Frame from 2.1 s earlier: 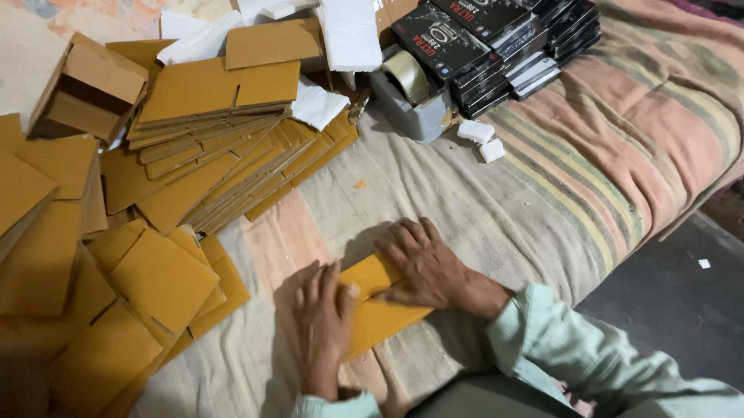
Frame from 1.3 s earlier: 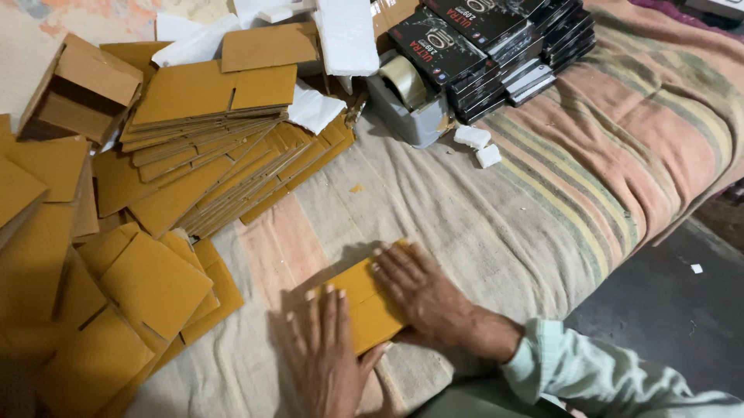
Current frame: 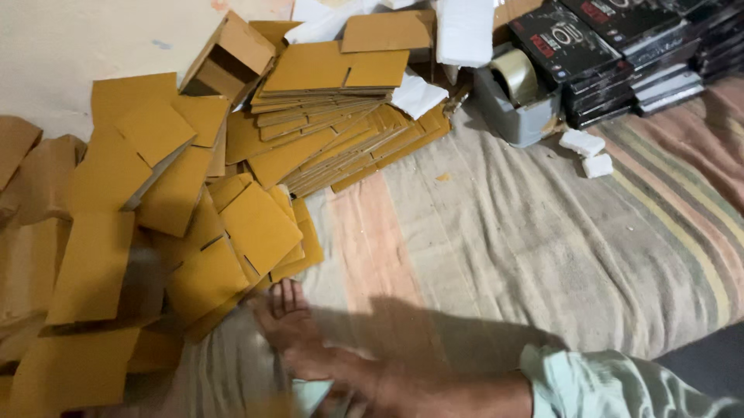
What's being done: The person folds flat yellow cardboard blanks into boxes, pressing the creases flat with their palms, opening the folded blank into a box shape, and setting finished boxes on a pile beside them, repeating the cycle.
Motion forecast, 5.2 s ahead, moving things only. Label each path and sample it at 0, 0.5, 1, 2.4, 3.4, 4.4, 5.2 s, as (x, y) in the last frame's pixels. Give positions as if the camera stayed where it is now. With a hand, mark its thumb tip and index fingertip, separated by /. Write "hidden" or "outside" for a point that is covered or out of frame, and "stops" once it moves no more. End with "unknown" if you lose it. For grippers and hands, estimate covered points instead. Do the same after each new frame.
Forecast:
yellow cardboard box: (200, 262) (203, 266) (201, 265) (416, 276) (406, 257) (399, 270) (413, 273)
left hand: (267, 301)/(274, 286) (209, 296)/(229, 291) (211, 265)/(234, 276) (400, 345)/(334, 297) (377, 280)/(338, 239) (358, 284)/(344, 255) (375, 247)/(364, 250)
right hand: (346, 417)/(305, 363) (435, 326)/(420, 313) (431, 324)/(423, 313) (513, 217)/(466, 215) (459, 244)/(466, 197) (397, 258)/(407, 216) (437, 243)/(431, 213)

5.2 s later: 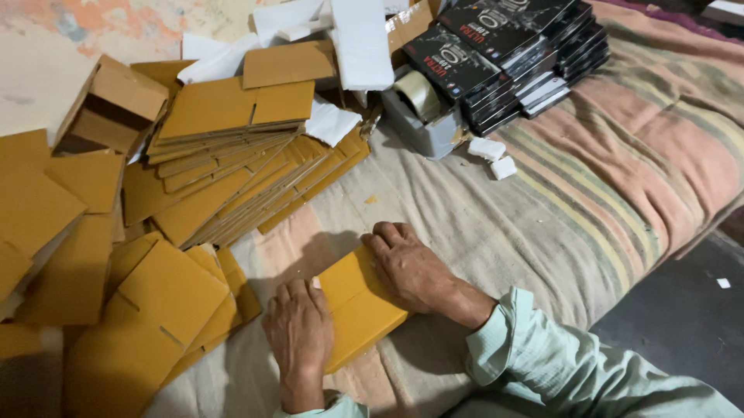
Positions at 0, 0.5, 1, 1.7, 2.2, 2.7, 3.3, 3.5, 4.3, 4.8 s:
yellow cardboard box: (358, 304) (355, 298) (354, 302) (353, 293) (352, 288) (352, 289) (348, 282) (356, 290) (349, 307) (372, 296)
left hand: (317, 282)/(306, 287) (367, 262)/(350, 247) (324, 272)/(320, 276) (386, 341)/(335, 286) (369, 349)/(315, 294) (364, 350)/(313, 310) (352, 310)/(331, 287) (329, 269)/(314, 251) (316, 335)/(306, 309) (346, 352)/(348, 326)
right hand: (378, 266)/(366, 237) (376, 265)/(370, 233) (354, 269)/(361, 256) (384, 342)/(364, 253) (419, 276)/(400, 237) (422, 298)/(400, 262) (366, 309)/(357, 269) (336, 280)/(327, 255) (391, 298)/(382, 240) (415, 328)/(409, 310)

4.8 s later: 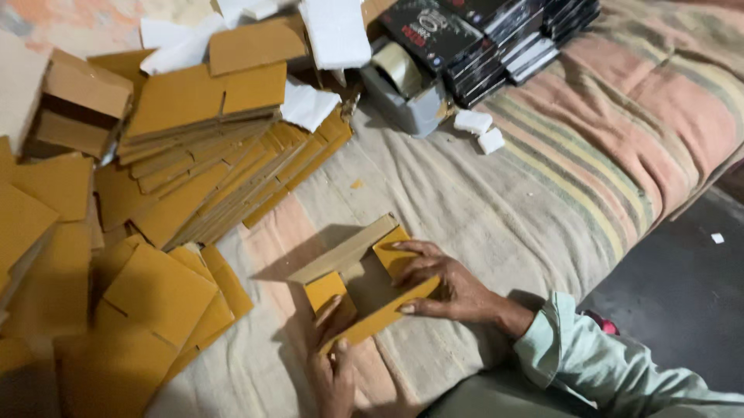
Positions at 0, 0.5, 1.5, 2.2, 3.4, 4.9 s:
yellow cardboard box: (366, 282) (361, 287) (356, 304) (367, 285) (368, 295) (372, 278)
left hand: (344, 340)/(345, 313) (337, 326)/(294, 309) (313, 343)/(290, 316) (368, 251)/(352, 252) (333, 282)/(326, 276) (381, 341)/(327, 270)
right hand: (410, 312)/(403, 293) (401, 263)/(394, 206) (361, 276)/(353, 234) (388, 260)/(382, 230) (385, 266)/(377, 229) (370, 337)/(329, 263)

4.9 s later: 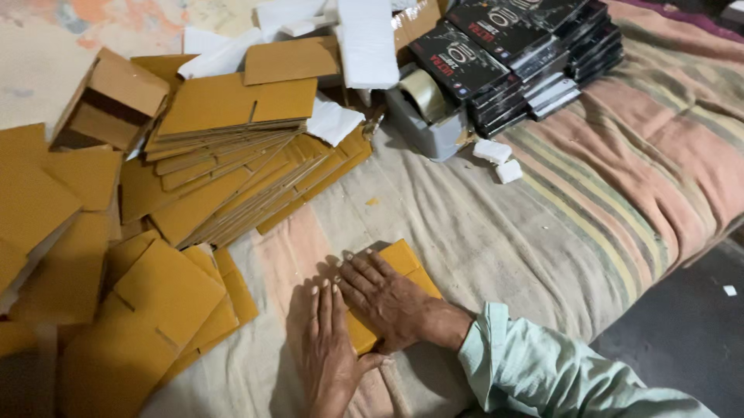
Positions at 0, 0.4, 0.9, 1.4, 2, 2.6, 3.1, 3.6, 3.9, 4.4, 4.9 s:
left hand: (381, 362)/(333, 283) (373, 352)/(314, 305) (362, 328)/(332, 303) (343, 275)/(333, 284) (344, 272)/(333, 273) (382, 349)/(350, 307) (362, 359)/(329, 312) (378, 341)/(338, 305) (352, 287)/(340, 271) (348, 277)/(339, 270) (342, 272)/(333, 266)
right hand: (370, 357)/(337, 277) (407, 337)/(389, 252) (371, 320)/(371, 267) (363, 266)/(380, 262) (358, 280)/(366, 265) (380, 356)/(364, 295) (403, 337)/(385, 267) (394, 345)/(380, 275) (356, 291)/(357, 259) (346, 277)/(354, 266) (349, 288)/(352, 271)

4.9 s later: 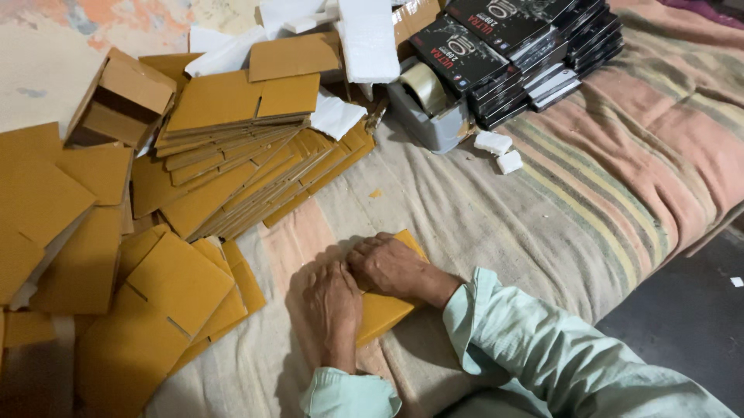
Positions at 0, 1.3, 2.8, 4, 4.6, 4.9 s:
yellow cardboard box: (372, 290) (375, 291) (375, 288) (369, 281) (384, 302) (377, 293)
left hand: (346, 264)/(338, 258) (372, 302)/(341, 256) (333, 273)/(328, 264) (336, 295)/(326, 285) (365, 319)/(334, 306) (361, 334)/(293, 299)
right hand: (353, 278)/(356, 262) (381, 286)/(378, 237) (377, 250)/(384, 237) (401, 264)/(413, 222) (417, 288)/(422, 236) (435, 295)/(416, 241)

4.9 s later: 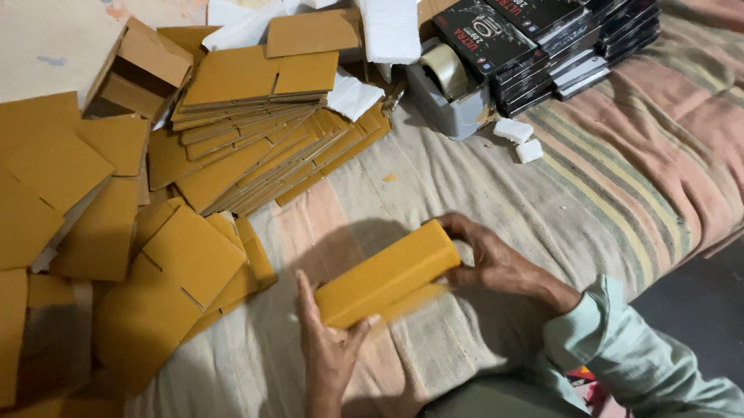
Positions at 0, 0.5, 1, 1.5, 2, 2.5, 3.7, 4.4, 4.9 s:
yellow cardboard box: (386, 276) (385, 282) (388, 279) (378, 289) (381, 288) (387, 281) (382, 289) stops
left hand: (368, 316)/(302, 278) (374, 333)/(353, 309) (332, 350)/(298, 323) (324, 338)/(305, 312) (325, 340)/(306, 313) (337, 288)/(336, 270) (369, 274)/(342, 252) (387, 335)/(339, 286) (383, 337)/(341, 291)
right hand: (445, 282)/(428, 227) (471, 318)/(448, 290) (323, 309)/(318, 266) (386, 242)/(397, 235) (318, 294)/(327, 281) (348, 277)/(347, 252) (384, 273)/(393, 232) (418, 321)/(402, 238) (418, 318)/(403, 244)

